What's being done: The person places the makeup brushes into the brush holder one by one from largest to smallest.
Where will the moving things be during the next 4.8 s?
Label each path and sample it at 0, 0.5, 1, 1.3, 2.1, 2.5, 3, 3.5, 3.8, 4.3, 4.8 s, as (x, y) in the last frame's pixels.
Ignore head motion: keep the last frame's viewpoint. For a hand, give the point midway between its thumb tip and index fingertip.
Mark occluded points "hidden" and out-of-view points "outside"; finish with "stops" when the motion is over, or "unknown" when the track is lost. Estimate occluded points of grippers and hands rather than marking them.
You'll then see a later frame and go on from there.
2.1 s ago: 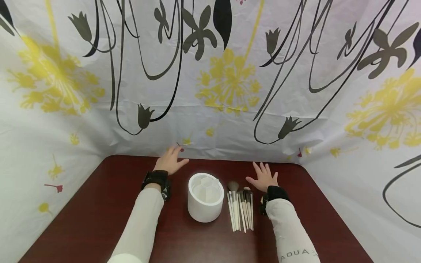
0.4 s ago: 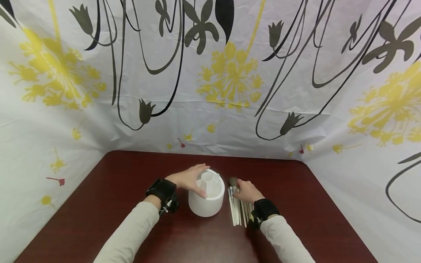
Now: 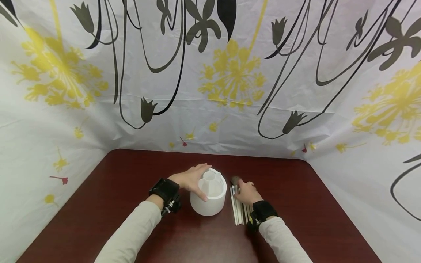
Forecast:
large fan-shaped makeup brush: (237, 197) (239, 195) (237, 197) (238, 195) (241, 171) (238, 163) (234, 166) (230, 173) (226, 177) (224, 179) (223, 175)
right hand: (239, 193) (238, 191) (235, 194) (237, 191) (244, 171) (241, 163) (237, 167) (233, 173) (229, 179) (227, 179) (232, 180)

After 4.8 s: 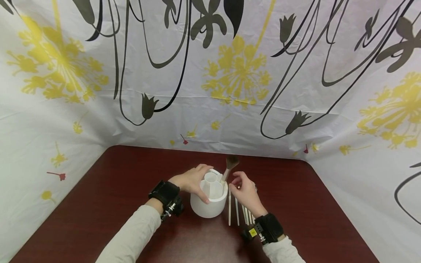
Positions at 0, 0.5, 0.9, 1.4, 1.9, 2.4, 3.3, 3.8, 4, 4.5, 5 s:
right hand: (234, 181) (257, 186) (260, 193) (255, 196) (257, 196) (256, 197) (252, 191) (252, 198) (253, 198) (255, 192) (257, 194)

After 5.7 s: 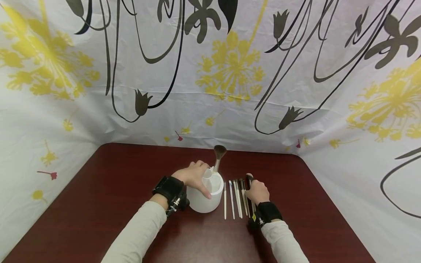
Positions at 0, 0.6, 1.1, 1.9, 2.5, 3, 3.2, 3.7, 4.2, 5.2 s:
large fan-shaped makeup brush: (217, 165) (217, 165) (217, 165) (217, 165) (217, 165) (217, 165) (217, 165) (215, 164) (212, 163) (203, 162)
round tan-bristled brush with black ferrule: (251, 192) (247, 179) (239, 174) (233, 171) (225, 179) (221, 183) (220, 183) (221, 181) (222, 178) (224, 178)
left hand: (212, 184) (212, 184) (212, 183) (212, 184) (212, 183) (213, 183) (212, 183) (214, 181) (212, 179) (206, 176)
right hand: (252, 193) (249, 179) (243, 175) (237, 167) (229, 175) (225, 181) (229, 183) (254, 187) (249, 193) (251, 199)

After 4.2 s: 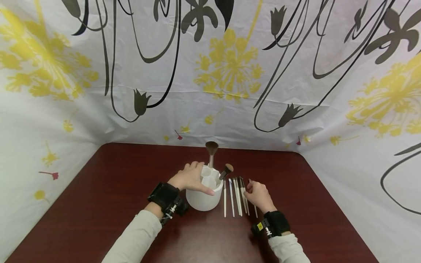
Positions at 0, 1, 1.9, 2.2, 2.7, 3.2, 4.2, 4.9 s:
large fan-shaped makeup brush: (211, 161) (201, 161) (197, 162) (204, 160) stops
medium flat dark-bristled brush: (245, 196) (245, 194) (247, 186) (245, 179) (240, 175) (238, 167) (232, 168) (226, 172)
left hand: (211, 178) (205, 175) (202, 173) (206, 175) stops
right hand: (248, 192) (250, 197) (250, 186) (247, 180) (243, 177) (240, 171) (233, 169) (227, 173)

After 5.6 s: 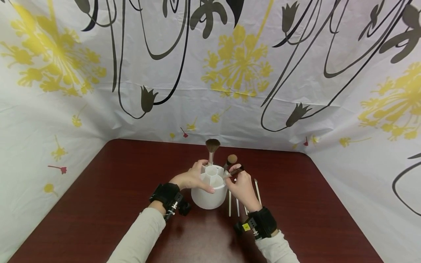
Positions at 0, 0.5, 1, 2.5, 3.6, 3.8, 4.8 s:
large fan-shaped makeup brush: (211, 159) (211, 159) (211, 158) (200, 161) stops
round tan-bristled brush with black ferrule: (226, 168) (226, 168) (226, 168) (216, 160) stops
medium flat dark-bristled brush: (230, 175) (223, 181) (224, 180) (225, 171) stops
slim pale brush with white tip: (237, 199) (237, 199) (237, 199) (236, 195) (243, 179) (243, 172) (236, 162)
right hand: (231, 176) (238, 175) (253, 178) (238, 195) (245, 179) (245, 174) (239, 164)

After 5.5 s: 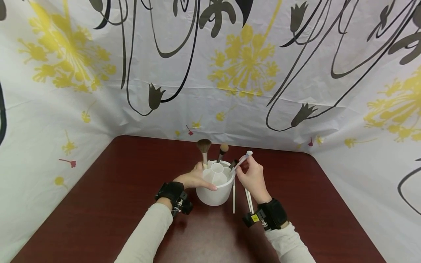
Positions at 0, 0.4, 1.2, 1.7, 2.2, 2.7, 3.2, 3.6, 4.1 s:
slim pale brush with white tip: (239, 163) (237, 165) (231, 172) stops
right hand: (242, 164) (240, 166) (256, 163) (273, 174) (272, 192) (269, 195) (268, 195) (269, 195) (272, 192)

